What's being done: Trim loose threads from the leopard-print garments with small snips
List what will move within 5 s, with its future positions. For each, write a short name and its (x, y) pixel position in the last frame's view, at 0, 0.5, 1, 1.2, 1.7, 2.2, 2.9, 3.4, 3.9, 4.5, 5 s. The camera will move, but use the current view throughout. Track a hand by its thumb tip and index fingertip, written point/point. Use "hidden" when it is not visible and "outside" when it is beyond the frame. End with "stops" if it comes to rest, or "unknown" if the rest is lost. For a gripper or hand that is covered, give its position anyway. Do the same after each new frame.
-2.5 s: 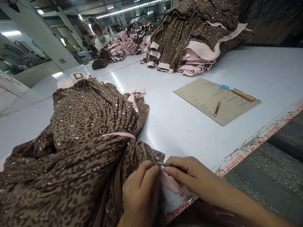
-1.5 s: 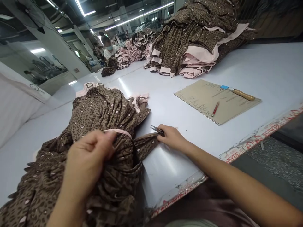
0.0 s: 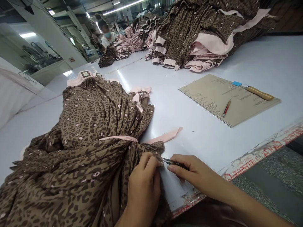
small black thread snips: (173, 163) (175, 161) (162, 162) (160, 161) (161, 158) (159, 158) (159, 158) (169, 158) (160, 139) (174, 155) (163, 156)
tied bundle of leopard-print garments: (92, 153) (93, 152) (89, 154) (89, 155) (87, 157) (87, 156) (88, 156) (93, 150) (91, 147) (90, 150) (90, 150)
left hand: (152, 167)/(160, 168) (155, 164)/(159, 162) (149, 153)/(147, 157) (147, 152)/(146, 156) (145, 152)/(146, 156) (145, 152)/(146, 156) (147, 153)/(147, 157) (154, 164)/(160, 153) (152, 170)/(158, 179) (153, 155)/(156, 158) (153, 154)/(156, 157)
right hand: (167, 165)/(178, 175) (169, 162)/(179, 173) (154, 163)/(158, 166) (154, 159)/(158, 166) (154, 160)/(156, 159) (154, 160)/(157, 160) (156, 159)/(160, 165) (161, 159)/(163, 166) (155, 142)/(157, 145) (165, 155)/(166, 159) (158, 156)/(157, 163)

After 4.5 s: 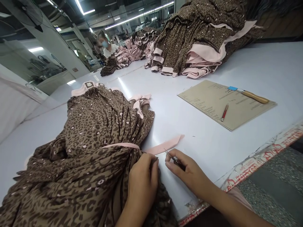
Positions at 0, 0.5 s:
small black thread snips: (176, 161) (165, 161)
right hand: (167, 161)/(168, 165) (160, 162)/(160, 169)

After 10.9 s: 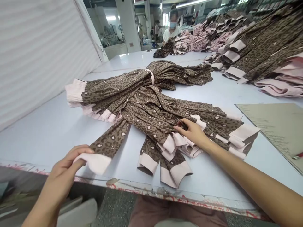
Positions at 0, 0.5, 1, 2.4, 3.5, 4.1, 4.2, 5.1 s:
small black thread snips: (182, 125) (170, 149) (151, 164) (148, 160) (148, 165) (149, 156) (148, 155) (167, 145)
tied bundle of leopard-print garments: (149, 102) (146, 104) (143, 106) (141, 106) (139, 106) (138, 104) (139, 104) (141, 103)
left hand: (91, 154)/(95, 152) (134, 164)/(141, 152) (136, 156)/(137, 146) (139, 156)/(139, 154) (136, 155)/(135, 150) (136, 146)/(140, 150) (136, 147)/(140, 153) (121, 159)/(122, 146)
right hand: (175, 125)/(179, 125) (170, 151)/(165, 148) (150, 168)/(144, 167) (144, 162)/(146, 164) (141, 169)/(142, 162) (144, 158)/(148, 159) (142, 156)/(147, 156) (167, 143)/(169, 155)

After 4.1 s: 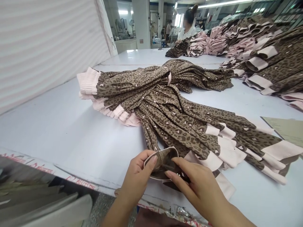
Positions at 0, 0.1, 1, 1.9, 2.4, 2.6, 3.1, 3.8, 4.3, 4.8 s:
small black thread snips: (174, 169) (173, 167) (201, 160) (207, 185) (192, 187) (190, 184) (186, 181) (208, 164) (214, 151) (193, 172)
tied bundle of leopard-print garments: (163, 104) (164, 104) (167, 103) stops
left hand: (158, 155)/(162, 160) (160, 157)/(162, 163) (139, 168)/(139, 152) (170, 168)/(176, 169) (180, 165)/(182, 167) (179, 163)/(181, 165) (177, 161)/(181, 165) (184, 167)/(182, 155) (159, 170)/(160, 167) (158, 168)/(158, 156)
right hand: (169, 172)/(171, 171) (168, 169)/(170, 168) (202, 157)/(203, 172) (199, 183)/(197, 189) (189, 188)/(188, 188) (188, 184)/(186, 185) (188, 184)/(186, 190) (211, 166)/(200, 172) (211, 148)/(207, 147) (183, 169)/(179, 171)

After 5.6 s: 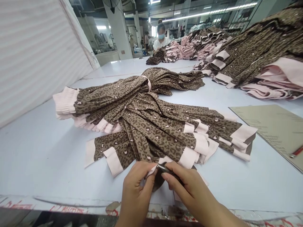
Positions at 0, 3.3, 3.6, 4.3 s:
small black thread snips: (166, 170) hidden (197, 170) (197, 182)
tied bundle of leopard-print garments: (143, 112) (143, 100) (140, 111) (142, 110)

